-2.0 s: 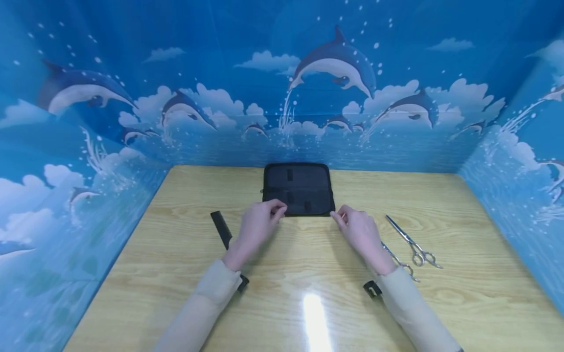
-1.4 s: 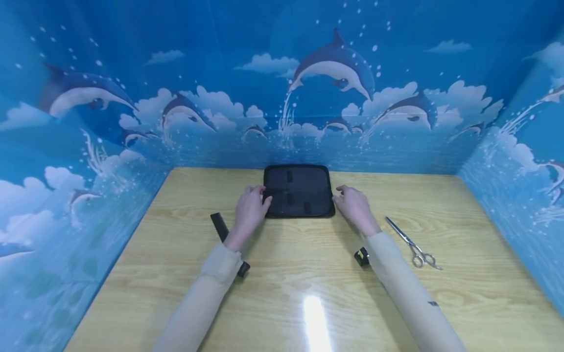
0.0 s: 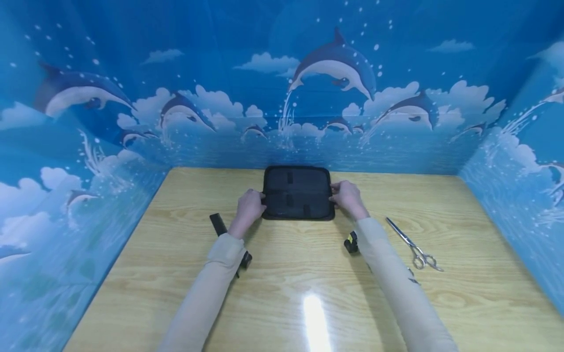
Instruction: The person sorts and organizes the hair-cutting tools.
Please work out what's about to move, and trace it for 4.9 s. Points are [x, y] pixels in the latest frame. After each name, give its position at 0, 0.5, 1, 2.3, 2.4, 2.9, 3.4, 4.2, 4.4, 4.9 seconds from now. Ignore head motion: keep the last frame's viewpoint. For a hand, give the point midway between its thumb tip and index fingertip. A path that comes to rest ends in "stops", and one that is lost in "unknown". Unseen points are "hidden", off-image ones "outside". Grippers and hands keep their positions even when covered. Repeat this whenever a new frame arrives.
black zippered tool case: [298, 193] [298, 195] [299, 198] [300, 206] [300, 207] [300, 211] stops
left hand: [264, 201] [264, 202] [264, 205] [265, 214] [265, 215] [265, 219] [265, 221] stops
right hand: [330, 192] [331, 194] [332, 198] [335, 205] [335, 205] [336, 209] stops

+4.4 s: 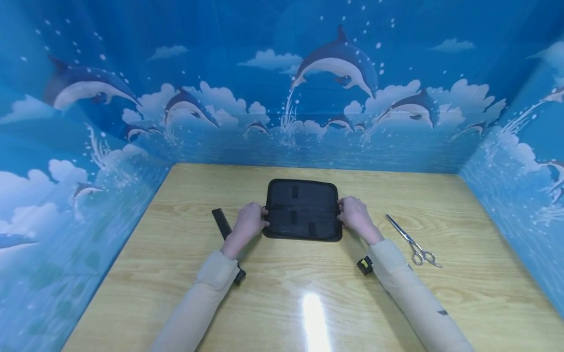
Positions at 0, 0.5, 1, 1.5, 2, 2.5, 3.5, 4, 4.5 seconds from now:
black zippered tool case: [303, 209] [303, 211] [304, 212] [304, 214] [304, 216] [305, 217] [306, 222] stops
left hand: [267, 219] [268, 219] [268, 221] [268, 223] [269, 225] [269, 227] [269, 233] stops
right hand: [339, 208] [340, 209] [340, 211] [341, 213] [341, 214] [342, 217] [343, 222] stops

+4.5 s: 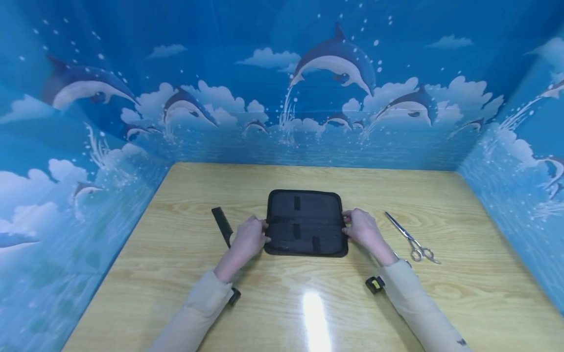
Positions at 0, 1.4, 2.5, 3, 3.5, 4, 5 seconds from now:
left hand: [268, 234] [268, 240] [268, 243] [268, 242] [268, 238] [246, 204] [218, 216]

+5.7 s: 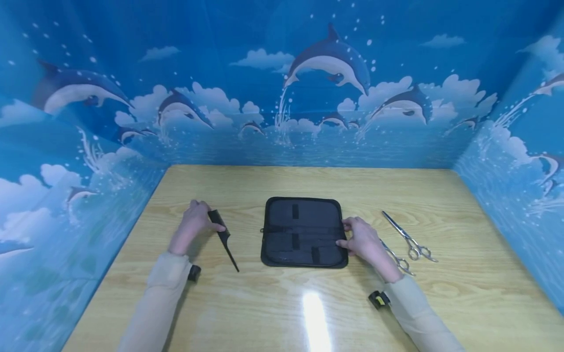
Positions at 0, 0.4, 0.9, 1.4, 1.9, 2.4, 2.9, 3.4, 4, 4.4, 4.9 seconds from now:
black tail comb: [224, 237] [225, 239] [220, 239] [218, 236] [215, 228] [232, 223] [259, 233] [279, 235] [282, 235] [281, 236] [283, 228]
left hand: [214, 221] [215, 222] [212, 218] [212, 212] [219, 204] [244, 204] [279, 216] [298, 234] [300, 237] [301, 236] [304, 225]
right hand: [340, 232] [340, 232] [340, 232] [340, 231] [339, 226] [330, 218] [310, 217] [303, 225] [303, 231] [304, 229] [308, 223]

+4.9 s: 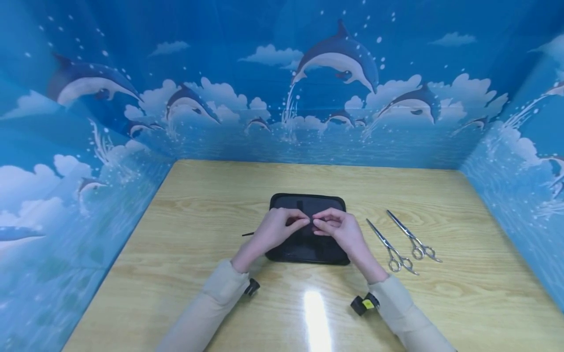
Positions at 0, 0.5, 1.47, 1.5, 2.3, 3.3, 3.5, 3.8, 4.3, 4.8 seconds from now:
black tail comb: [288, 224] [304, 215] [338, 207] [338, 207] [336, 211] [333, 211] [332, 211] stops
left hand: [309, 222] [287, 193] [269, 207] stops
right hand: [313, 220] [332, 210] [371, 207] [371, 207] [368, 208] [367, 209] [366, 210] stops

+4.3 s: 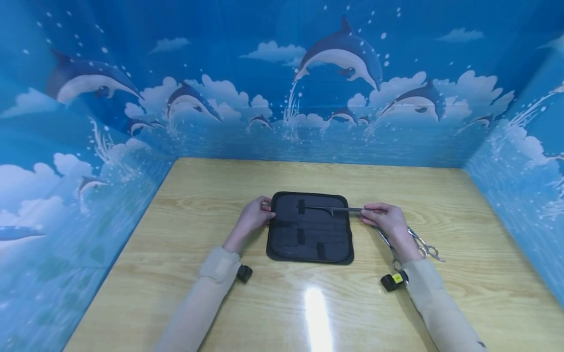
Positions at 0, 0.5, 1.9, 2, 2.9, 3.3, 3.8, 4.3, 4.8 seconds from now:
black tail comb: [330, 210] [330, 210] [326, 210] [325, 210] [322, 210] [318, 210] [316, 209] stops
right hand: [364, 210] [364, 209] [362, 209] [362, 209] [359, 208] [355, 208] [353, 207] [351, 207] [349, 207]

